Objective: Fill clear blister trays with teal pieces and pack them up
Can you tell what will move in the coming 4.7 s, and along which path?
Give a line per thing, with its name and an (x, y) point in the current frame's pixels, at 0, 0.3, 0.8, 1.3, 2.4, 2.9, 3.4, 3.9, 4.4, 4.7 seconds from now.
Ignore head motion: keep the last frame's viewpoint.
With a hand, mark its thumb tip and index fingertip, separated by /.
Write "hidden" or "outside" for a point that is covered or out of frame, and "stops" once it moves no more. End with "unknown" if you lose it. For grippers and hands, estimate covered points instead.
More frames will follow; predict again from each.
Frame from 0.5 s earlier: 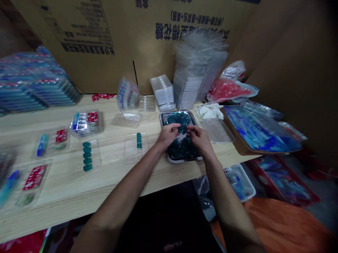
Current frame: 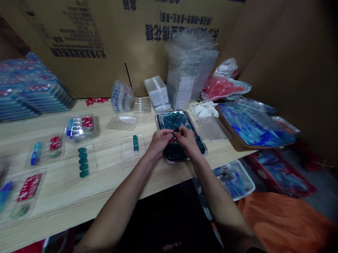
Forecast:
teal square piece: hidden (174, 139) (161, 141) (157, 145) (125, 153) (137, 150) (137, 152) stops
teal square piece: hidden hidden hidden hidden hidden hidden (158, 141) (126, 152) (140, 159) (140, 157)
left hand: (173, 135)/(175, 132) (169, 142)/(173, 138) (159, 143)/(157, 139) (158, 148)/(160, 143) (123, 153)/(124, 149) (137, 156)/(142, 154) (156, 139)/(158, 138) (127, 153)/(126, 150) (137, 162)/(142, 161) (136, 167)/(143, 162)

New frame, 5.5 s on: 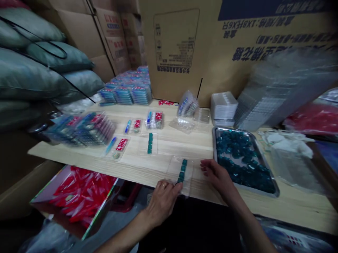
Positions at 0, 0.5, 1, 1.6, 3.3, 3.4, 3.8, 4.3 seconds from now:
clear blister tray with a row of teal pieces: (180, 175) (166, 131) (177, 126) (182, 143) stops
teal square piece: (182, 174) (162, 135) (175, 131) (183, 149) stops
teal square piece: (180, 181) (158, 140) (165, 141) stops
left hand: (174, 194)/(183, 185) (157, 143)/(157, 136) (159, 122)/(159, 122) (155, 112)/(157, 109) (148, 115)/(148, 114) unknown
right hand: (206, 169)/(202, 164) (172, 141)/(172, 137) (183, 128)/(185, 127) (186, 138)/(188, 134) (161, 127)/(158, 126) (161, 126)/(158, 124) (160, 123)/(157, 121) (155, 112)/(157, 112)

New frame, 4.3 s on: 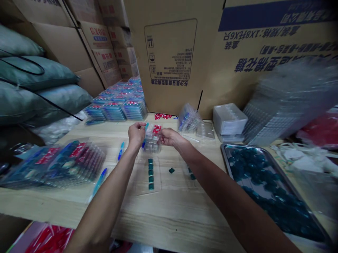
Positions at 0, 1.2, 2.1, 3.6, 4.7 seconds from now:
blister tray with blue tube and red packet: (152, 135) (205, 184) (160, 145) (133, 119) (201, 208)
small green and white packet: hidden (225, 240) hidden (206, 168) hidden
left hand: (147, 127)/(146, 125) (199, 187)/(193, 178) (156, 157)/(164, 150) (128, 145)/(145, 129) (190, 214)/(189, 207)
right hand: (155, 133)/(157, 133) (219, 187)/(217, 186) outside/(216, 244) (172, 166)/(193, 178) (213, 166)/(211, 167)

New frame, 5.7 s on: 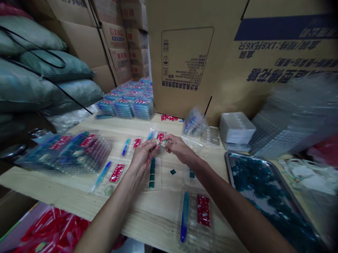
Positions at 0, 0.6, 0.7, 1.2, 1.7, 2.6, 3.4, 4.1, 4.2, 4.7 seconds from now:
small green and white packet: (163, 143) (161, 142) (161, 142) (161, 144) (167, 147) (165, 180) stops
left hand: (158, 143)/(155, 141) (162, 143)/(158, 139) (163, 143)/(159, 139) (158, 142)/(155, 141) (166, 149)/(166, 143) (160, 142)/(157, 138) (159, 145)/(162, 144) (161, 152)/(161, 150) (161, 166)/(161, 164) (160, 177)/(158, 173)
right hand: (163, 146)/(162, 142) (166, 145)/(160, 136) (167, 145)/(160, 139) (168, 148)/(164, 145) (171, 150)/(168, 145) (175, 153)/(170, 136) (175, 181)/(170, 179) (184, 173)/(181, 171) (188, 176)/(184, 175) (176, 189)/(172, 181)

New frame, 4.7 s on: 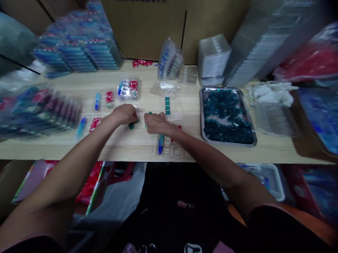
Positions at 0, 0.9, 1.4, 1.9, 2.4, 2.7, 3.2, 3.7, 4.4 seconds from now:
small green and white packet: (146, 125) (177, 143) stops
left hand: (136, 122)/(134, 120) (175, 114)/(173, 109) (178, 137)/(179, 137) (175, 132)/(177, 129) (177, 138)/(177, 132) (170, 131)/(169, 125) (174, 137)/(175, 132) (176, 142)/(181, 137) (177, 141)/(181, 145)
right hand: (151, 127)/(147, 122) (228, 104)/(223, 104) (249, 99)/(252, 99) (248, 98)/(253, 96) (248, 88)/(240, 88) (183, 143)/(172, 141) (190, 144)/(178, 143) (199, 145)/(182, 140) (197, 142)/(183, 138)

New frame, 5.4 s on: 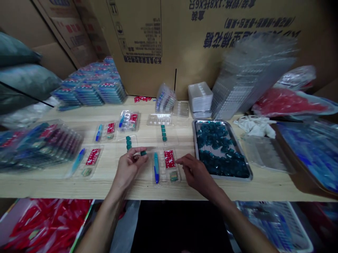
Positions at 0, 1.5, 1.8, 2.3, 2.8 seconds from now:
clear blister tray with a row of teal pieces: (164, 135) (165, 124) (166, 121) (164, 126) hidden
teal square piece: (165, 139) (168, 130) (170, 126) (167, 129) hidden
teal square piece: (143, 153) (158, 133) (168, 130) (171, 136) hidden
left hand: (151, 156)/(148, 149) (159, 133)/(157, 129) (169, 132)/(166, 130) (171, 136)/(167, 135) (145, 140)/(147, 141)
right hand: (186, 167)/(174, 165) (164, 123)/(162, 119) (174, 116)/(163, 114) (167, 122)/(162, 114) unknown

